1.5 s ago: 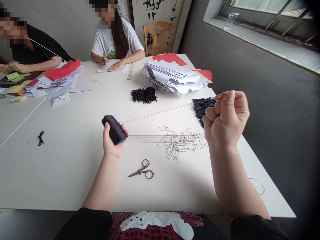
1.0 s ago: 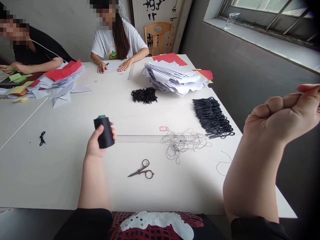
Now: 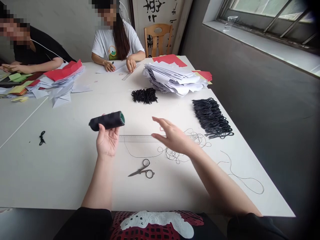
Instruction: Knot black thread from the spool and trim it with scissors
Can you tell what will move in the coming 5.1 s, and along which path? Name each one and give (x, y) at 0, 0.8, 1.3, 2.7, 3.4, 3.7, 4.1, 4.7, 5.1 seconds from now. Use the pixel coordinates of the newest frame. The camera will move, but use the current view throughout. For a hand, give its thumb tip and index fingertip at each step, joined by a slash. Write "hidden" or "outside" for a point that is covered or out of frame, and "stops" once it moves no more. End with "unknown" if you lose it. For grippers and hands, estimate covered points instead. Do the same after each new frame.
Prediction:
black thread spool: (107, 121) (106, 130) hidden (73, 128) stops
long loose black thread: (176, 153) (177, 144) (179, 145) (174, 148) (174, 144) (167, 140) (165, 139) (162, 142) (158, 143)
right hand: (152, 135)/(151, 119) (210, 116)/(203, 126) (229, 114)/(220, 121) (175, 142)/(168, 143) (174, 135)/(172, 140) (164, 141)/(165, 146) (167, 139)/(167, 145) (164, 140)/(164, 147) (160, 146)/(163, 146)

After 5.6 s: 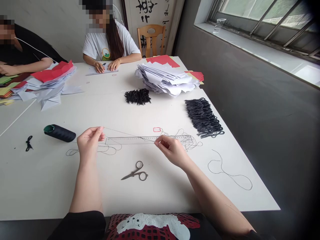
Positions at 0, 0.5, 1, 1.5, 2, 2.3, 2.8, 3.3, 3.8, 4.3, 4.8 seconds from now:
long loose black thread: (154, 141) (157, 140) (155, 141) (152, 141) (147, 144) (147, 147) (150, 143) (150, 142) (149, 144) stops
left hand: (103, 128)/(103, 128) (83, 127)/(82, 126) (125, 140)/(129, 130) (140, 140)/(142, 143) (143, 145)/(150, 138) (146, 148)/(149, 137) (147, 144)/(148, 148) (146, 143)/(147, 147) (147, 145)/(148, 150) (147, 146)/(147, 151) (145, 146)/(145, 151)
right hand: (157, 143)/(158, 147) (159, 140)/(160, 145) (158, 141)/(159, 146) (160, 142)/(162, 148) (148, 147)/(148, 146) (147, 148)/(148, 149) (154, 139)/(156, 144) (156, 140)/(156, 143) (153, 145)/(149, 146) (153, 146)/(149, 148) (155, 145)/(152, 148)

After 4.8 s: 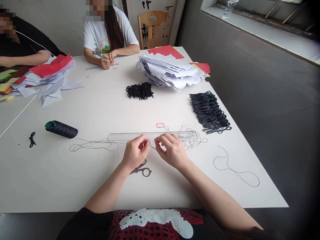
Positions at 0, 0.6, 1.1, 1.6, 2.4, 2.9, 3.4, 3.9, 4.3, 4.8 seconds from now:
long loose black thread: (152, 141) (154, 140) (155, 139) (151, 138) (145, 133) (125, 136) (140, 143) (131, 134) (136, 144) (139, 135)
left hand: (149, 143)/(148, 147) (148, 141)/(147, 146) (151, 142)/(152, 145) (143, 135)/(146, 137) (120, 126)/(123, 128) (68, 133)/(70, 132) (128, 135)/(130, 128) (99, 125)/(100, 126) (119, 130)/(116, 119) (125, 131)/(125, 132)
right hand: (159, 141)/(156, 144) (162, 140)/(161, 142) (161, 139)/(159, 140) (155, 139)/(160, 146) (160, 135)/(162, 141) (159, 138)/(161, 142) (156, 142)/(157, 146) stops

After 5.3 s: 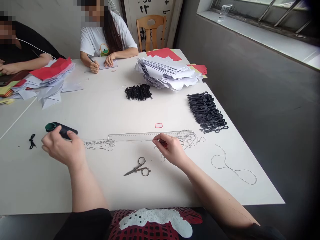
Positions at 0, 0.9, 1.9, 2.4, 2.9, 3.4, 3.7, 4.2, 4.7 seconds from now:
long loose black thread: (102, 144) (97, 145) (95, 147) (103, 144) (95, 145) (99, 146) (93, 147) stops
right hand: (155, 141)/(156, 144) (155, 141)/(155, 145) (155, 141)/(155, 143) (158, 138)/(159, 142) (164, 133)/(164, 137) (162, 135)/(162, 138) (157, 140)/(157, 142) (159, 139)/(158, 142) (156, 141)/(156, 144)

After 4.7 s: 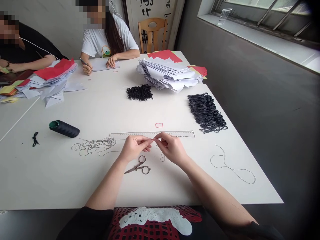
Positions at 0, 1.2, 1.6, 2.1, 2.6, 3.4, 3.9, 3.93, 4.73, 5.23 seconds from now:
long loose black thread: (96, 145) (105, 143) (101, 143) (96, 145) (91, 145) (96, 145) (99, 144) (99, 144) (94, 142) (109, 140)
left hand: (153, 141)/(153, 141) (92, 127)/(93, 126) (68, 133)/(59, 124) (139, 134)/(139, 136) (117, 132)/(118, 124) (141, 141)/(142, 132) (136, 131)/(135, 134) (135, 131)/(135, 134) (120, 125)/(119, 126) (91, 127)/(79, 119)
right hand: (157, 140)/(157, 142) (162, 134)/(163, 137) (161, 135)/(161, 139) (157, 139)/(157, 141) (156, 140)/(155, 142) (154, 142)/(153, 144) (158, 143)/(157, 136) (157, 143)/(157, 135) (170, 133)/(171, 138) (168, 136)/(167, 139)

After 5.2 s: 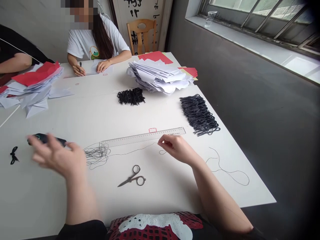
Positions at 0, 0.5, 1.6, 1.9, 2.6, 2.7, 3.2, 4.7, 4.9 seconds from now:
long loose black thread: (97, 155) (77, 160) (98, 155) (96, 156) (76, 161) (73, 161) (87, 159) stops
left hand: (75, 141)/(61, 132) (111, 143)/(110, 142) (91, 140)/(91, 139) (79, 143)/(72, 134) (104, 138)/(104, 140) (103, 140)/(102, 136) (149, 153)/(149, 156) (151, 140)/(149, 144) (152, 140)/(149, 144)
right hand: (161, 144)/(160, 148) (156, 144)/(155, 148) (157, 144)/(155, 147) (155, 144)/(154, 147) (155, 144)/(155, 148) (155, 144)/(155, 148) (157, 147)/(156, 150) (154, 141)/(153, 141) (160, 139)/(158, 138)

